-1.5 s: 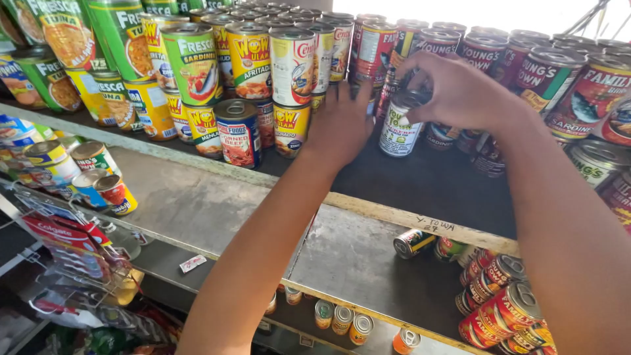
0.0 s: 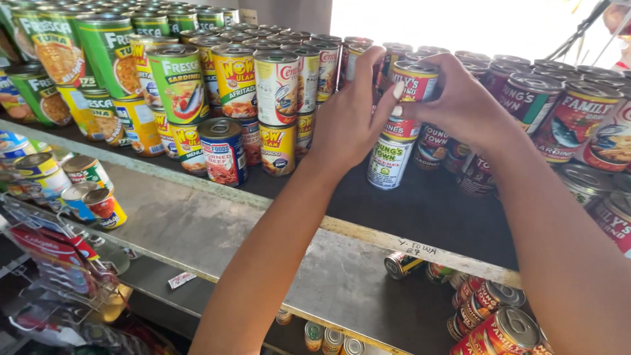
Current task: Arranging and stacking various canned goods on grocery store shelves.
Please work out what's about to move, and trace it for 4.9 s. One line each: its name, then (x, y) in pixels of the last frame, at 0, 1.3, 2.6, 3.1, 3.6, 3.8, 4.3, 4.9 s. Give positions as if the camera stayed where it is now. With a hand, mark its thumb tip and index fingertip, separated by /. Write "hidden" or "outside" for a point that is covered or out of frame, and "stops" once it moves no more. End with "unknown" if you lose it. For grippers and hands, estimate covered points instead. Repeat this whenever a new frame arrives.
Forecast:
white Young's Town can: (390, 160) (390, 160) (411, 166) (436, 164) (445, 164) (448, 164) (452, 163) (444, 162)
red Family's Brand sardines can: (408, 99) (406, 102) (426, 108) (459, 105) (466, 104) (467, 105) (470, 98) (469, 107)
left hand: (397, 88)/(377, 48) (368, 128)/(361, 109) (410, 166)/(399, 149) (439, 166)/(430, 140) (439, 167)/(427, 149) (441, 165)/(431, 147) (448, 157)/(429, 132) (239, 119)/(216, 111)
right hand: (400, 111)/(416, 67) (459, 58)/(463, 55) (569, 105)/(563, 100) (556, 113)/(554, 110) (485, 185)/(485, 184) (483, 191)/(483, 184) (484, 183)/(483, 170) (314, 140)/(326, 125)

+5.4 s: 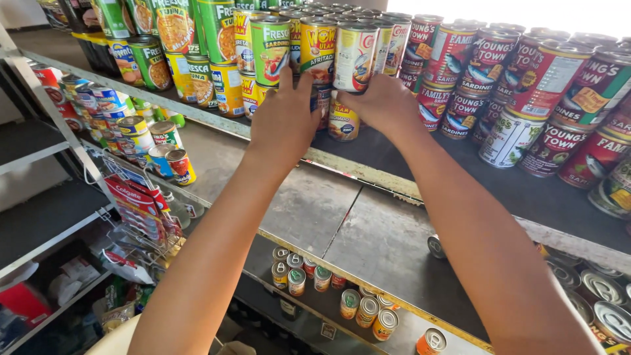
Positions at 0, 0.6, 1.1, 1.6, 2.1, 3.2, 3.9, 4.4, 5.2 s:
white Century Tuna can: (355, 57) (454, 82) outside outside (554, 94) (514, 74) (510, 72) stops
yellow Wow Ulam can: (344, 116) (435, 151) (567, 184) (571, 184) (506, 164) (487, 134) (482, 130) stops
blue Purefoods corned beef can: (314, 108) (314, 108) (314, 108) (314, 108) (314, 108) (314, 108) (314, 108) (314, 108) (544, 108)
left hand: (319, 115)/(305, 75) (416, 117)/(402, 87) (608, 151)/(573, 135) (601, 159)/(574, 138) (533, 135)/(504, 121) (495, 126)/(480, 93) (481, 127)/(473, 109) (428, 100)/(424, 86) (424, 89)/(407, 19)
right hand: (340, 97)/(355, 94) (439, 135)/(455, 127) (593, 169)/(617, 170) (592, 171)/(614, 173) (529, 148)/(537, 148) (501, 141)/(506, 144) (493, 152)/(496, 138) (467, 136)/(469, 121) (461, 142)/(468, 104)

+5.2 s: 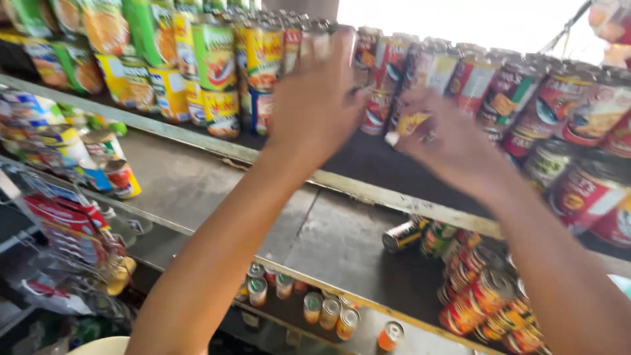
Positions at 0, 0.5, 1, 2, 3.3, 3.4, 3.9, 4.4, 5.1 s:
blue Purefoods corned beef can: (453, 110) outside (605, 117) outside outside outside (579, 110) (506, 101) (413, 76)
red Family's Brand sardines can: (584, 195) (584, 195) (584, 195) (584, 195) (595, 204) (599, 204) (533, 179) (467, 161) (397, 135)
left hand: (366, 94)/(344, 30) (627, 86)/(607, 56) (591, 128)/(566, 112) (576, 167)/(585, 135) outside/(582, 153) outside/(582, 152) (567, 162)/(526, 147) (486, 144)/(458, 133) (408, 118)/(384, 109)
right hand: (402, 142)/(406, 107) outside (587, 119)/outside outside outside outside (581, 158)/(588, 129) (511, 143)/(512, 114) (419, 134)/(413, 111)

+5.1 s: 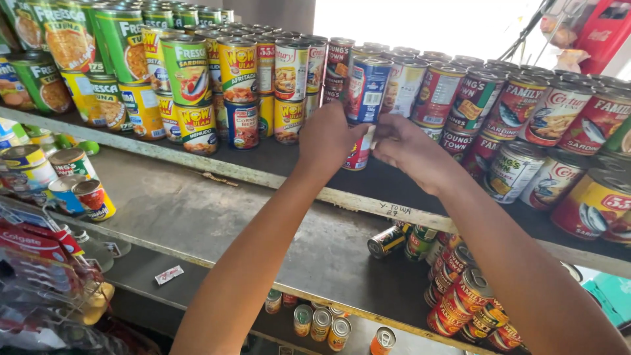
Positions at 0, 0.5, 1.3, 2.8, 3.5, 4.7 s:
blue Purefoods corned beef can: (367, 90) (369, 86) (382, 82) stops
red Family's Brand sardines can: (358, 147) (360, 139) hidden (370, 129) stops
yellow and red 555 sardines can: (592, 204) (592, 204) (592, 204) (586, 112) (534, 112) (526, 135)
white Young's Town can: (511, 173) (511, 173) (511, 173) (492, 169) (497, 174) (434, 152)
left hand: (368, 129)/(344, 122) (364, 143)/(346, 131) (390, 121)/(390, 120) (509, 163)/(504, 111) (507, 168)/(500, 99) (461, 145)/(447, 68)
right hand: (379, 145)/(373, 121) (370, 161)/(358, 141) (573, 145)/(575, 128) (576, 98)/(620, 72) (514, 133)/(541, 104) (498, 156)/(550, 101)

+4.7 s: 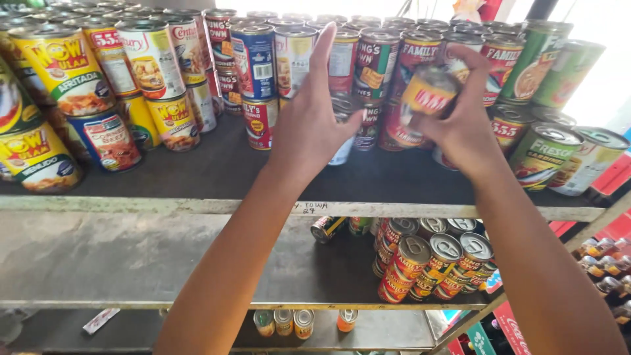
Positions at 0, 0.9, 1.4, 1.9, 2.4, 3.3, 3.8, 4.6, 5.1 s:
yellow and red 555 sardines can: (422, 106) (407, 139) (409, 140) (407, 141) (404, 144) (407, 149) (378, 147) (211, 136) (214, 127)
white Young's Town can: (340, 131) (327, 138) (319, 142) stops
white Century Tuna can: (444, 158) (462, 137) (471, 90) (424, 73) (422, 75) (421, 82) (402, 68) (185, 71) (188, 64)
left hand: (368, 118)/(327, 28) (396, 115)/(402, 82) (417, 133)/(411, 81) (409, 133)/(405, 60) (411, 134)/(412, 63) (424, 125)/(399, 70) (422, 116)/(369, 91) (229, 102)/(188, 98) (223, 127)/(188, 102)
right hand: (410, 121)/(452, 50) (464, 109)/(481, 101) (477, 77)/(526, 38) (417, 90)/(449, 44) (410, 105)/(432, 69) (415, 131)/(415, 98) (403, 130)/(411, 78) (246, 107)/(240, 96) (245, 122)/(233, 110)

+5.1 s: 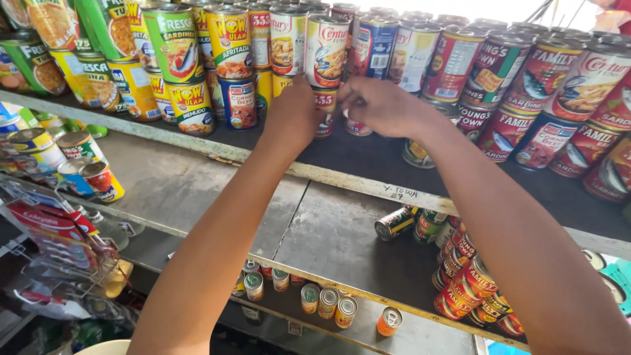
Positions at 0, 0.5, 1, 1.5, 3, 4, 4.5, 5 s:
yellow and red 555 sardines can: (322, 111) (327, 91) (330, 100) (333, 99) (336, 86) stops
white Young's Town can: (420, 148) (420, 148) (420, 148) (420, 148) (420, 148) (436, 132) (434, 128) (456, 131)
white Century Tuna can: (326, 52) (330, 51) (331, 49) (334, 48) (344, 39) stops
yellow and red 555 sardines can: (611, 173) (611, 173) (611, 173) (611, 173) (611, 173) (513, 145) (509, 143) (537, 61)
left hand: (326, 114)/(302, 88) (321, 97)/(309, 84) (323, 98)/(323, 96) (329, 93)/(324, 87) (458, 56)/(466, 34) (464, 110)/(463, 92) (458, 132)/(468, 82) (465, 139)/(478, 80)
right hand: (350, 111)/(340, 100) (335, 128)/(328, 116) (349, 131)/(335, 100) (377, 120)/(355, 116) (558, 107)/(549, 93) (510, 142)/(532, 134) (518, 177)/(512, 124) (551, 96)/(587, 58)

